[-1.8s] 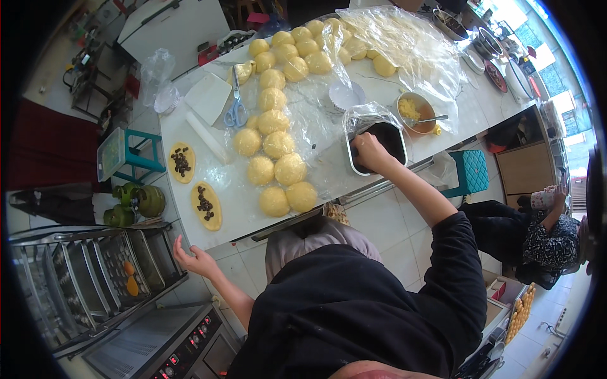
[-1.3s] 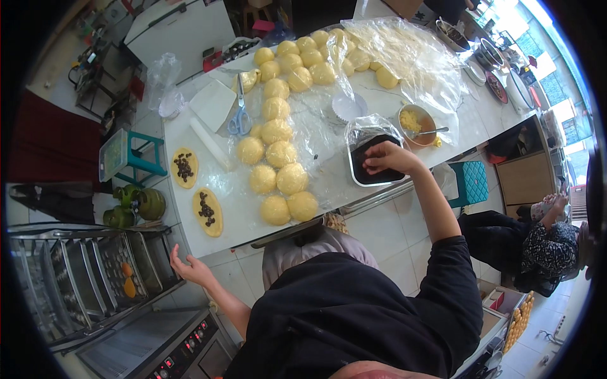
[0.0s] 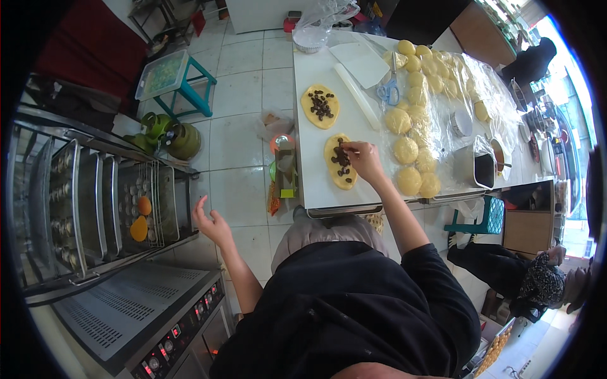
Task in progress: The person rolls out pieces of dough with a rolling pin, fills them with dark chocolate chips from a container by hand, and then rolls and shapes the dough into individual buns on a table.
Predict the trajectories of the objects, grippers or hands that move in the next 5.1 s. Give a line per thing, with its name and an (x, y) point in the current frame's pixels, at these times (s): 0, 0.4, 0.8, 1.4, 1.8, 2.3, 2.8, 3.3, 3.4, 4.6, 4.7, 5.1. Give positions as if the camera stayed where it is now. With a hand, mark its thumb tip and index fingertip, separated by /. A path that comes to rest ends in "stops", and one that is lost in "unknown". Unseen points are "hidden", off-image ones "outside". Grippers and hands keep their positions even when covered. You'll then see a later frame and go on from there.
left hand: (211, 211)/(206, 196) (276, 182)/(277, 167) (319, 174)/(314, 163) (298, 187)/(286, 176) (291, 181)/(284, 168) (316, 154)/(314, 139) (353, 168)/(356, 156) (387, 224)/(394, 215) (399, 232)/(407, 225) (418, 303)/(420, 300) (419, 303)/(421, 300) (410, 293)/(413, 289)
right hand: (349, 150)/(345, 141) (360, 168)/(357, 162) (485, 173)/(487, 170) (467, 189)/(481, 183) (476, 194)/(486, 191) (455, 224)/(446, 214) (365, 307)/(356, 304) (357, 328)/(349, 324) (364, 331)/(356, 326) (442, 362)/(440, 362) (443, 363)/(441, 363) (425, 329)/(427, 326)

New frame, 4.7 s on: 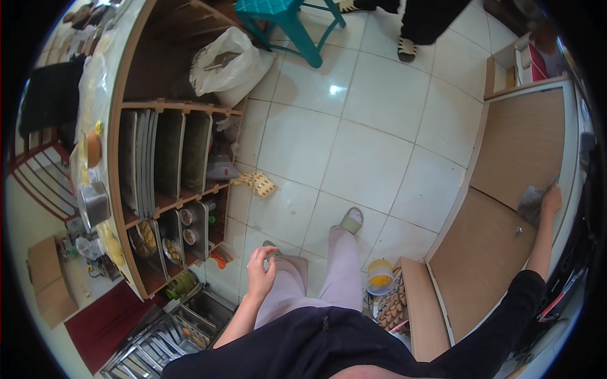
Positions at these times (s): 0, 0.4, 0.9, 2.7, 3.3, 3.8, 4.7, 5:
yellow dough piece with chocolate chips: (129, 275) (129, 275) (129, 275) (132, 266) stops
left hand: (271, 257)/(273, 248) (225, 273)/(225, 265) (173, 302)/(170, 299) (140, 266)/(140, 265) (131, 259)/(132, 259) (132, 260)/(129, 261) (141, 271)/(139, 269) (147, 274)/(142, 268)
right hand: (551, 183)/(551, 184) (446, 192)/(446, 184) (248, 252)/(249, 233) (132, 260)/(132, 260) (131, 259)/(131, 256) (128, 258)/(130, 254) (135, 261)/(132, 258) (138, 259)/(136, 262)

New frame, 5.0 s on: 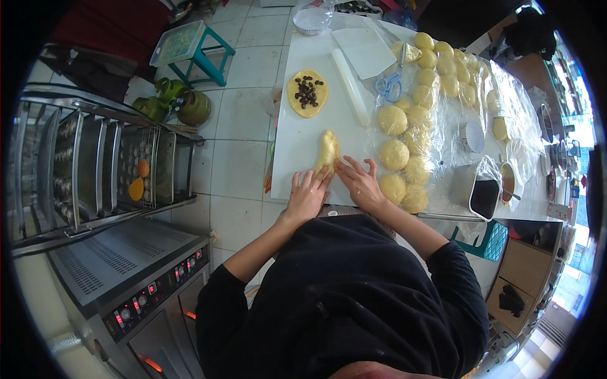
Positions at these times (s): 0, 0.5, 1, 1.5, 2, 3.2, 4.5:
yellow dough piece with chocolate chips: (307, 93) (307, 93) (307, 93) (312, 104) (317, 92) (317, 101) (315, 93)
left hand: (327, 190)/(329, 173) (314, 203)/(319, 182) (311, 195)/(321, 181) (300, 109)/(294, 104) (327, 117)/(324, 110) (322, 88)/(311, 78) (309, 141)/(312, 121)
right hand: (353, 177)/(340, 162) (341, 187)/(329, 177) (344, 152)/(332, 148) (302, 93)/(294, 92) (334, 94)/(330, 93) (326, 82)/(328, 80) (344, 115)/(339, 99)

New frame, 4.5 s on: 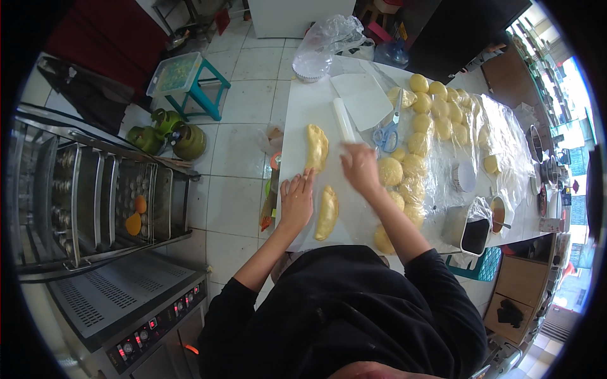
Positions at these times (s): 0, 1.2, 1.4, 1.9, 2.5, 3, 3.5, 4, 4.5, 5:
white rolling pin: (344, 123) (318, 123) (319, 142) (318, 161) (323, 147) (326, 121) (314, 150) (313, 160) (321, 188) (325, 164)
left hand: (310, 190)/(313, 171) (303, 89)/(296, 101) (305, 109)/(298, 115) (308, 143)/(297, 121) (310, 140)/(303, 117) (301, 81)/(294, 79) (303, 116)/(295, 122) (303, 165)/(301, 150) (311, 183)/(299, 160) (305, 146)/(295, 146)
right hand: (344, 164)/(339, 149) (326, 112)/(338, 120) (326, 131)/(339, 137) (329, 152)/(337, 130) (337, 144)/(338, 125) (339, 83)/(351, 72) (326, 138)/(337, 138) (328, 172)/(332, 150) (334, 187)/(343, 163) (345, 151)/(353, 162)

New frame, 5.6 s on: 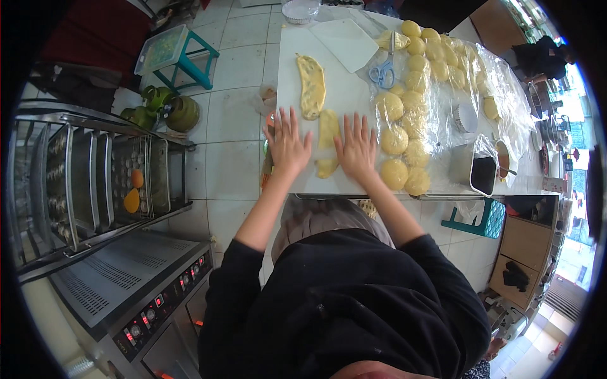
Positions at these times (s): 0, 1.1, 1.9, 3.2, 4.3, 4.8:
white rolling pin: (323, 153) (324, 113) (325, 191) (353, 108) stops
white plastic dough scraper: (345, 44) (345, 44) (345, 44) (393, 51) (335, 176) (330, 163)
left hand: (307, 130)/(292, 107) (302, 69)/(287, 54) (315, 198)/(314, 175) (321, 201)/(321, 153) (327, 194)/(330, 148) (323, 195)/(328, 150)
right hand: (336, 137)/(347, 115) (339, 97)/(346, 100) (344, 196)/(334, 179) (388, 60)/(396, 49) (347, 173)/(363, 153) (338, 175)/(354, 154)

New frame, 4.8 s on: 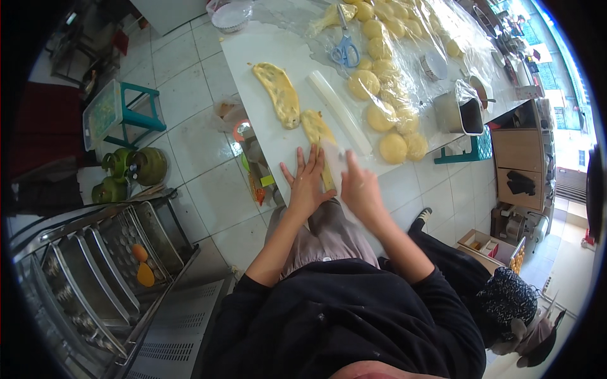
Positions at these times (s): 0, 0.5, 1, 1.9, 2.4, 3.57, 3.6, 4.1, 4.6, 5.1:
yellow dough piece with chocolate chips: (320, 140) (320, 140) (320, 140) (320, 140) (320, 140) (320, 140) (320, 140) (320, 140) (334, 153) (323, 150)
white plastic dough scraper: (337, 166) (351, 157) (329, 140) (302, 112) (311, 109) (367, 30) (362, 28) (351, 24) stops
left hand: (332, 192)/(320, 148) (328, 153)/(315, 123) (321, 149)/(312, 122) unknown
right hand: (345, 171)/(351, 145) (358, 151)/(367, 125) (335, 152)/(341, 125) (303, 97)/(307, 72) (313, 88)/(317, 64) (371, 26)/(378, 25) (370, 23)/(376, 22) (342, 170)/(344, 151) (337, 168)/(339, 164) (328, 162)/(327, 150)

